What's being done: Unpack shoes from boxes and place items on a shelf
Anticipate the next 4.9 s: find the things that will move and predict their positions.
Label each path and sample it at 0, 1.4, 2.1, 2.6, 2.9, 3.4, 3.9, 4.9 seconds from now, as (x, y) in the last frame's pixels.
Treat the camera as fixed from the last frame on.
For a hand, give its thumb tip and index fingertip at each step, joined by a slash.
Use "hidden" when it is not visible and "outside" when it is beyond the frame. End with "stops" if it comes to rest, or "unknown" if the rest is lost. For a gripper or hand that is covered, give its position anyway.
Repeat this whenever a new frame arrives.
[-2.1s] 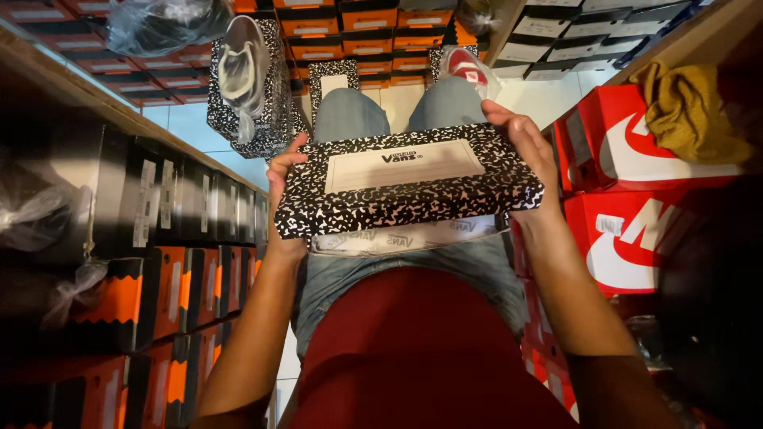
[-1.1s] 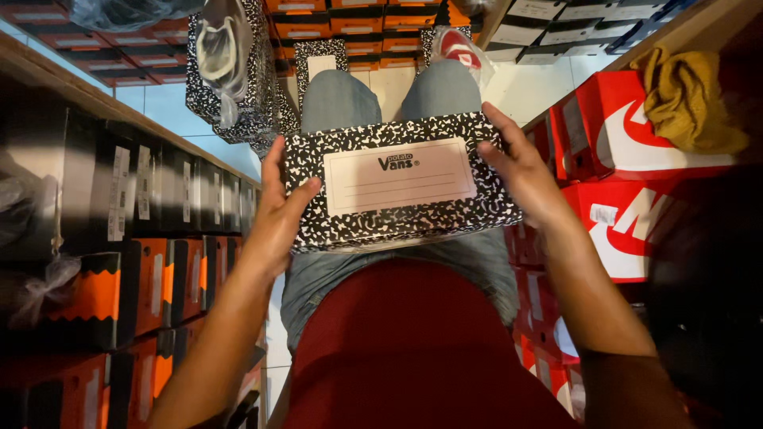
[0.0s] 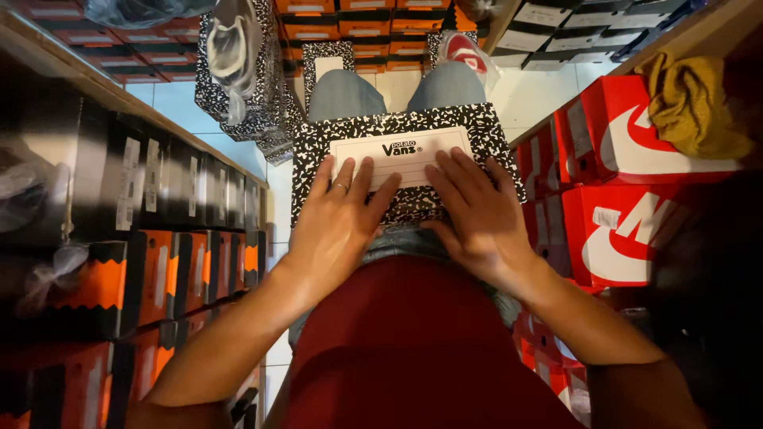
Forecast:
black-and-white speckled Vans shoebox: (403, 167) (403, 168) (407, 168) (407, 168) (405, 168) (404, 165) (406, 170) (378, 158)
left hand: (377, 237)/(399, 185) (389, 232)/(401, 196) (387, 232)/(407, 194) (387, 230)/(405, 194) (386, 229)/(404, 194) (382, 242)/(396, 188) (407, 136)/(377, 131) (333, 135)/(345, 149)
right hand: (424, 234)/(429, 176) (421, 232)/(417, 205) (417, 229)/(418, 205) (416, 231)/(416, 205) (417, 231)/(416, 204) (417, 231)/(414, 203) (429, 243)/(432, 168) (433, 202)/(453, 152)

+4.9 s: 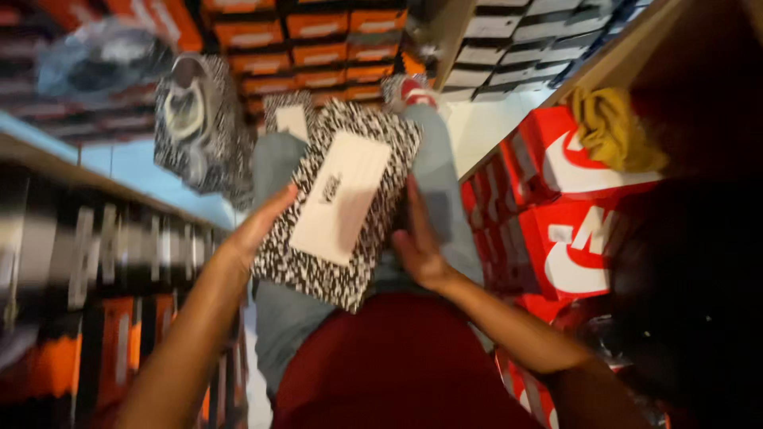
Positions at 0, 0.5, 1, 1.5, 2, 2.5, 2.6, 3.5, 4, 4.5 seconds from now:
black-and-white speckled Vans shoebox: (340, 203) (302, 168) (297, 168) (326, 175) (361, 167) (359, 147) (357, 148) outside outside outside
left hand: (293, 185)/(308, 196) (256, 169)/(296, 176) (249, 172)/(283, 171) (283, 178)/(315, 193) (330, 178)/(309, 175) (332, 152)/(323, 147) (330, 154)/(324, 148) outside outside outside
right hand: (397, 239)/(409, 190) (327, 139)/(343, 110) (314, 137)/(327, 106) (359, 155)/(361, 128) (398, 135)/(378, 135) (380, 182)/(390, 151) (376, 184)/(388, 150) outside outside (410, 68)/(396, 80)

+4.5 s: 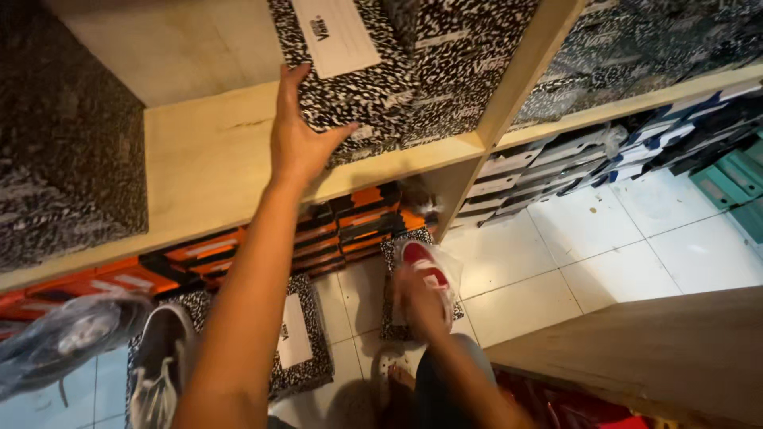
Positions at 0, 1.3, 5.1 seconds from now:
black-and-white speckled Vans shoebox: (346, 60) (344, 62) (335, 131)
black-and-white speckled Vans shoebox: (296, 334) (296, 334) (328, 367)
left hand: (359, 129)/(308, 68) (352, 104)/(296, 53) outside/(345, 415)
right hand: (412, 281)/(398, 292) (358, 116)/(353, 80) unknown

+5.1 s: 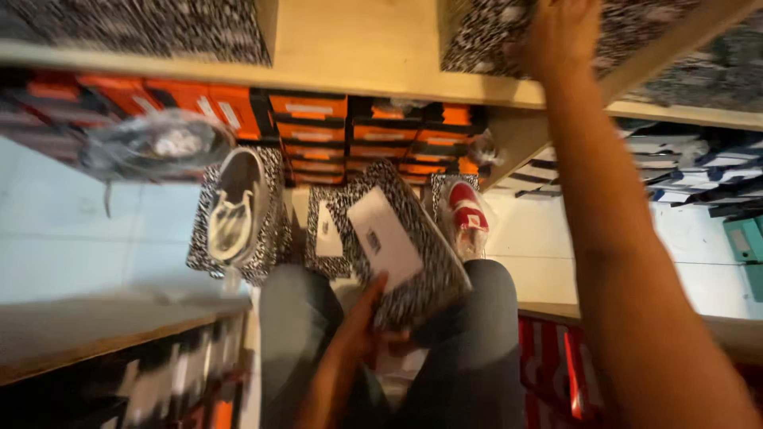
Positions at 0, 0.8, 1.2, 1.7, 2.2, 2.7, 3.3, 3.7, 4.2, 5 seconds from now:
black-and-white speckled Vans shoebox: (393, 244) outside outside outside outside outside outside outside stops
left hand: (390, 299)/(393, 288) outside outside outside outside outside outside outside outside outside

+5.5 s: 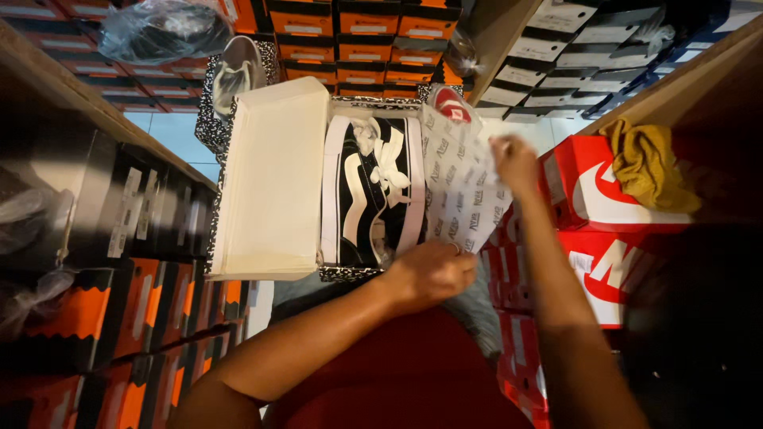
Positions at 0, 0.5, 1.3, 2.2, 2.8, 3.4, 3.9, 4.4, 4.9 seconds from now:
Vans-printed tissue paper: (465, 181) (471, 184) (444, 186) (483, 208) stops
black Vans sneaker with red tag: (354, 197) (354, 197) (354, 197) (356, 189) (374, 198) (474, 191) (262, 136) (246, 143) (250, 147)
black Vans sneaker: (402, 173) (402, 173) (402, 173) (403, 214) (415, 227) (415, 227) (415, 227) (400, 207) (399, 208)
crumpled paper stuffing: (365, 135) (365, 135) (365, 135) hidden hidden hidden hidden (365, 144) (381, 110)
left hand: (467, 275)/(456, 287) (476, 269)/(486, 261) (428, 251)/(423, 251) (372, 236)/(355, 232) (386, 254)/(386, 268) (385, 257)/(351, 164) (300, 223)/(281, 191) (270, 212)/(276, 183) (274, 211)/(281, 179)
right hand: (483, 139)/(489, 144) (472, 208)/(468, 192) (473, 230)/(477, 230) (386, 164)/(379, 149) (337, 129)/(346, 135) (456, 144)/(462, 127) (383, 79)/(369, 72) (351, 180)/(341, 155) (367, 156)/(375, 109)

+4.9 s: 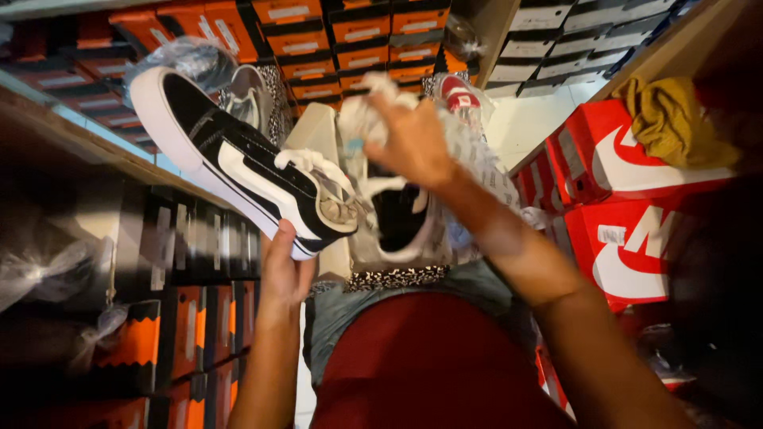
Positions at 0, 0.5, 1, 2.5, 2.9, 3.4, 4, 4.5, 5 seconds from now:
black Vans sneaker with red tag: (250, 167) (244, 170) (237, 164) (269, 169) (317, 178) (312, 182) (307, 174) (296, 180) (299, 182)
black Vans sneaker: (402, 203) (399, 216) (399, 216) (399, 216) (399, 216) (399, 216) (399, 216) (392, 217) (388, 208)
crumpled paper stuffing: (372, 110) (376, 128) (407, 86) (353, 156) (362, 153) (355, 150) (349, 144) (349, 144) (335, 130)
left hand: (284, 223)/(288, 192) (278, 229)/(285, 196) (259, 239)/(281, 192) (253, 229)/(298, 203) (285, 223)/(327, 213) (276, 207)/(330, 217) (281, 206)/(334, 222) (269, 212)/(324, 226) (273, 207)/(329, 219)
right hand: (367, 156)/(367, 110) (370, 150)/(372, 127) (411, 114)/(417, 86) (350, 188)/(346, 151) (353, 190)/(348, 162) (363, 193)/(349, 159) (361, 246)/(353, 222) (361, 212)/(370, 187) (342, 176)/(339, 128)

